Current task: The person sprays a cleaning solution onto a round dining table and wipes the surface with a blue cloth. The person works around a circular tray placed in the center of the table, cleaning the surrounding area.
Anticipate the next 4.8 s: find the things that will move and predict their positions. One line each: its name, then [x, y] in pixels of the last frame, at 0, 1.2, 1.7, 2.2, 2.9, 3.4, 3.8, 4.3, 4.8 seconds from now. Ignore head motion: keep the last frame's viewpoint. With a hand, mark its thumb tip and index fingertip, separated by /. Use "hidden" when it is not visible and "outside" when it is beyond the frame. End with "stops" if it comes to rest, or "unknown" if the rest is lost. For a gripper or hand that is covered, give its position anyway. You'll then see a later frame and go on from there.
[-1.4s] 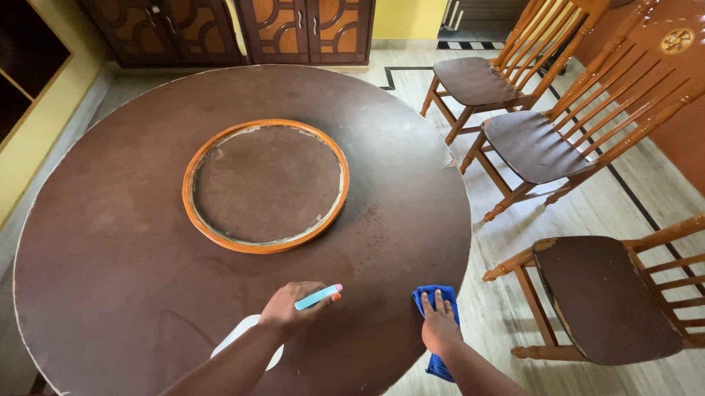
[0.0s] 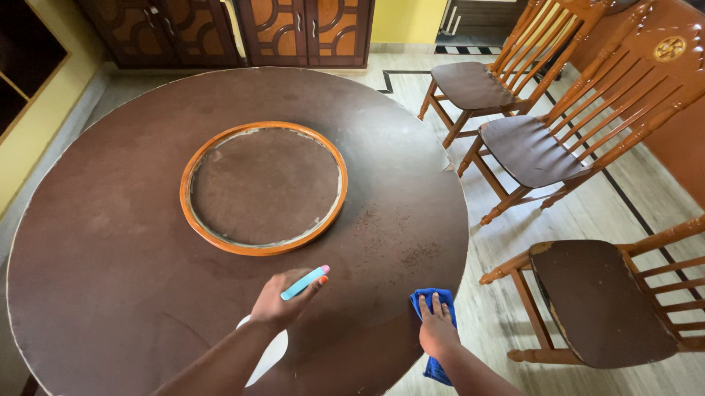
white spray bottle with blue and pink head: [271, 332] [274, 279] [277, 281] [250, 278] [240, 277] [243, 274] [243, 269] stops
blue cloth: [435, 328] [432, 329] [384, 335] [446, 316] [374, 322] [360, 317] [343, 294] [338, 267] [368, 264]
left hand: [324, 280]/[310, 293] [276, 232]/[281, 230] [289, 237]/[291, 240] [259, 238]/[263, 240] [262, 234]/[258, 240] [262, 230]/[255, 234] [261, 227]/[255, 234] stops
right hand: [430, 327]/[424, 295] [424, 326]/[418, 295] [375, 349]/[349, 330] [442, 321]/[425, 290] [366, 336]/[344, 312] [351, 331]/[328, 307] [333, 306]/[313, 281] [328, 273]/[314, 249] [358, 268]/[347, 242]

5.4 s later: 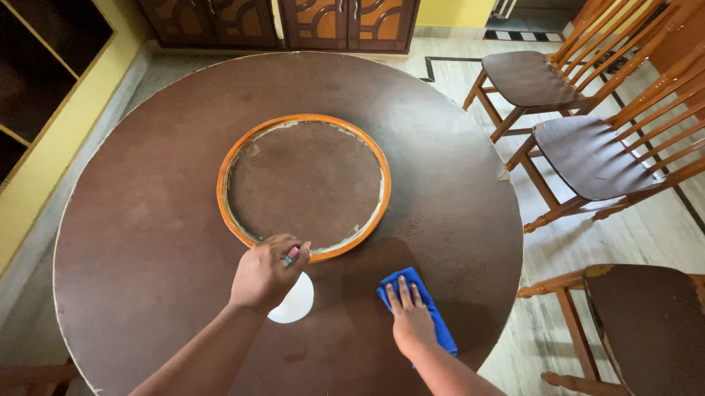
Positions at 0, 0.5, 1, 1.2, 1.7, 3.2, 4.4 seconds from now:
white spray bottle with blue and pink head: [292, 294] [297, 295] [298, 294] [297, 295] [295, 297] [297, 298] [326, 315]
blue cloth: [416, 309] [464, 299] [491, 316] [488, 327] [435, 346] [489, 310] [471, 278]
left hand: [308, 248]/[303, 250] [308, 250]/[303, 249] [308, 252]/[302, 255] [307, 252]/[302, 256] [307, 253]/[301, 257] [302, 252]/[297, 259] [321, 272]/[316, 282]
right hand: [406, 316]/[391, 284] [455, 302]/[447, 267] [482, 317]/[479, 282] [477, 330]/[474, 293] [422, 353]/[409, 320] [481, 313]/[473, 278] [462, 282]/[448, 254]

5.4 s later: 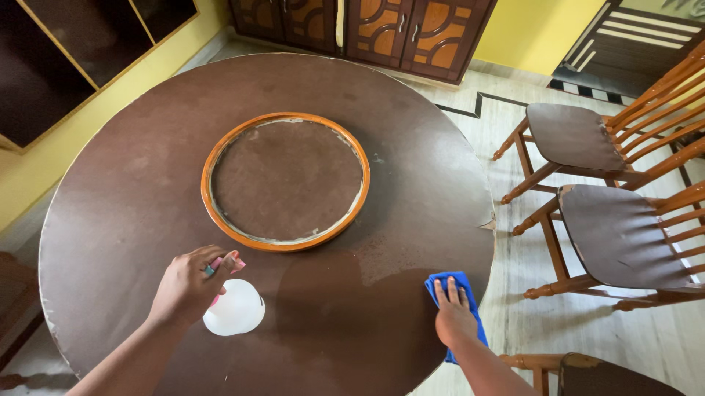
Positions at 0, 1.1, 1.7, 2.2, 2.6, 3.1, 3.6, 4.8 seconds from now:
white spray bottle with blue and pink head: [231, 300] [233, 294] [233, 293] [232, 293] [236, 287] [241, 282] stops
blue cloth: [456, 312] [468, 302] [397, 303] [393, 308] [395, 307] [376, 276] [377, 251] [404, 295]
left hand: [238, 256]/[236, 269] [242, 255]/[237, 267] [241, 255]/[239, 262] [244, 254]/[239, 264] [242, 251]/[240, 261] [243, 249]/[240, 257] stops
right hand: [447, 314]/[438, 280] [457, 298]/[455, 270] [387, 308]/[372, 280] [385, 321]/[368, 294] [384, 316]/[365, 289] [365, 282]/[347, 254] [363, 251]/[353, 227] [393, 301]/[381, 264]

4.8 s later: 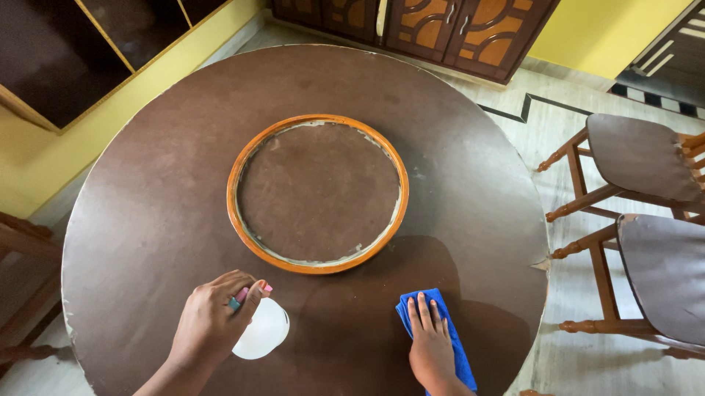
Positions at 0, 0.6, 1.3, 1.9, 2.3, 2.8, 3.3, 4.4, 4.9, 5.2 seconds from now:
white spray bottle with blue and pink head: [260, 322] [262, 323] [259, 328] [252, 334] [243, 340] [250, 338] [268, 323] [275, 324] [326, 323] [343, 324]
blue cloth: [435, 335] [468, 293] [521, 338] [475, 383] outside [457, 385] [506, 330] [499, 318] [502, 310] [513, 290]
left hand: [267, 285]/[260, 292] [265, 287]/[263, 292] [265, 286]/[261, 295] [265, 291]/[252, 297] [260, 292]/[255, 290] [266, 290]/[264, 291] [271, 282]/[265, 280] [260, 279]/[265, 275] [323, 283]/[318, 282] [331, 285]/[330, 282]
right hand: [422, 341]/[412, 297] [456, 291]/[454, 256] [508, 333]/[516, 298] [462, 379]/[469, 338] outside/[441, 357] [453, 390]/[447, 344] [500, 333]/[498, 295] [493, 322]/[479, 287] [496, 317]/[480, 283] [510, 296]/[490, 265]

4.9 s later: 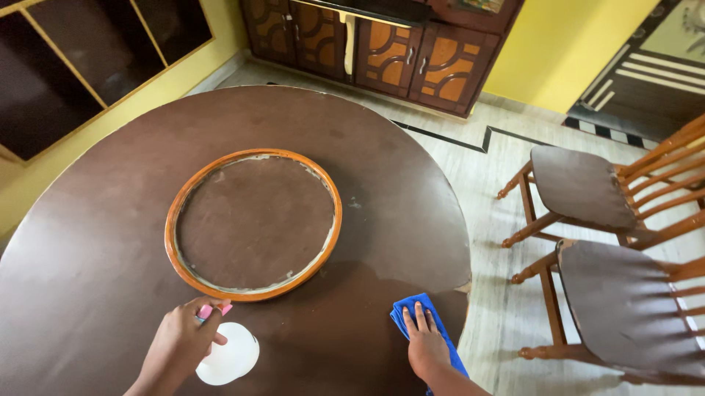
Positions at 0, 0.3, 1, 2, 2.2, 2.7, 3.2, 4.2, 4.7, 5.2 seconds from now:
white spray bottle with blue and pink head: [226, 346] [243, 347] [290, 351] [296, 347] [294, 349] [292, 354] [290, 354] [292, 347] stops
blue cloth: [426, 335] [439, 316] [471, 277] [428, 283] [452, 267] [443, 270] [404, 295] [357, 284] [357, 273] [374, 249]
left hand: [224, 307]/[225, 307] [232, 309]/[236, 307] [283, 315]/[280, 311] [283, 314]/[285, 307] [282, 316]/[283, 308] [280, 319]/[283, 312] stops
right hand: [421, 343]/[407, 309] [436, 321]/[418, 291] [464, 279]/[450, 254] [426, 290]/[400, 273] [448, 272]/[426, 251] [435, 273]/[420, 250] [400, 306]/[373, 289] [350, 294]/[325, 278] [346, 280]/[327, 266] [365, 255]/[345, 239]

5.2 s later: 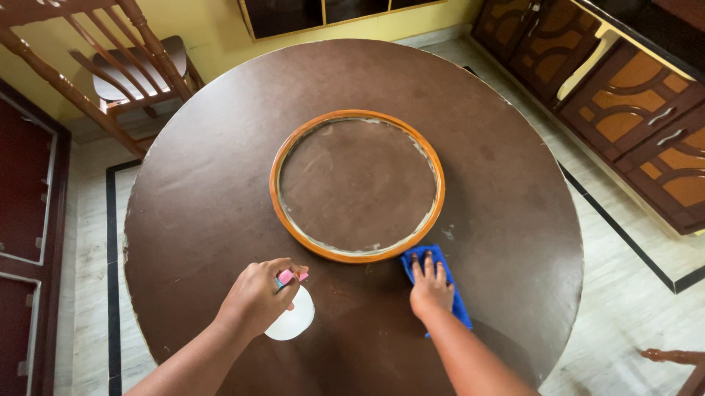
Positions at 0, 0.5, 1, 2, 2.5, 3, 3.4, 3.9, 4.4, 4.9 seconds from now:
white spray bottle with blue and pink head: [290, 307] [289, 308] [292, 306] [291, 301] [291, 301] [293, 303] [294, 301] [293, 304] [282, 308] [275, 315]
blue cloth: [435, 286] [453, 325] [439, 326] [460, 274] [479, 320] [475, 339] [506, 326] [531, 363] outside outside
right hand: [422, 284]/[416, 256] [438, 329]/[429, 292] [425, 333]/[413, 297] [448, 272]/[441, 243] [465, 320]/[460, 284] [462, 341]/[455, 303] [493, 323]/[491, 288] [519, 364]/[520, 324] outside/[494, 363] outside/[447, 370]

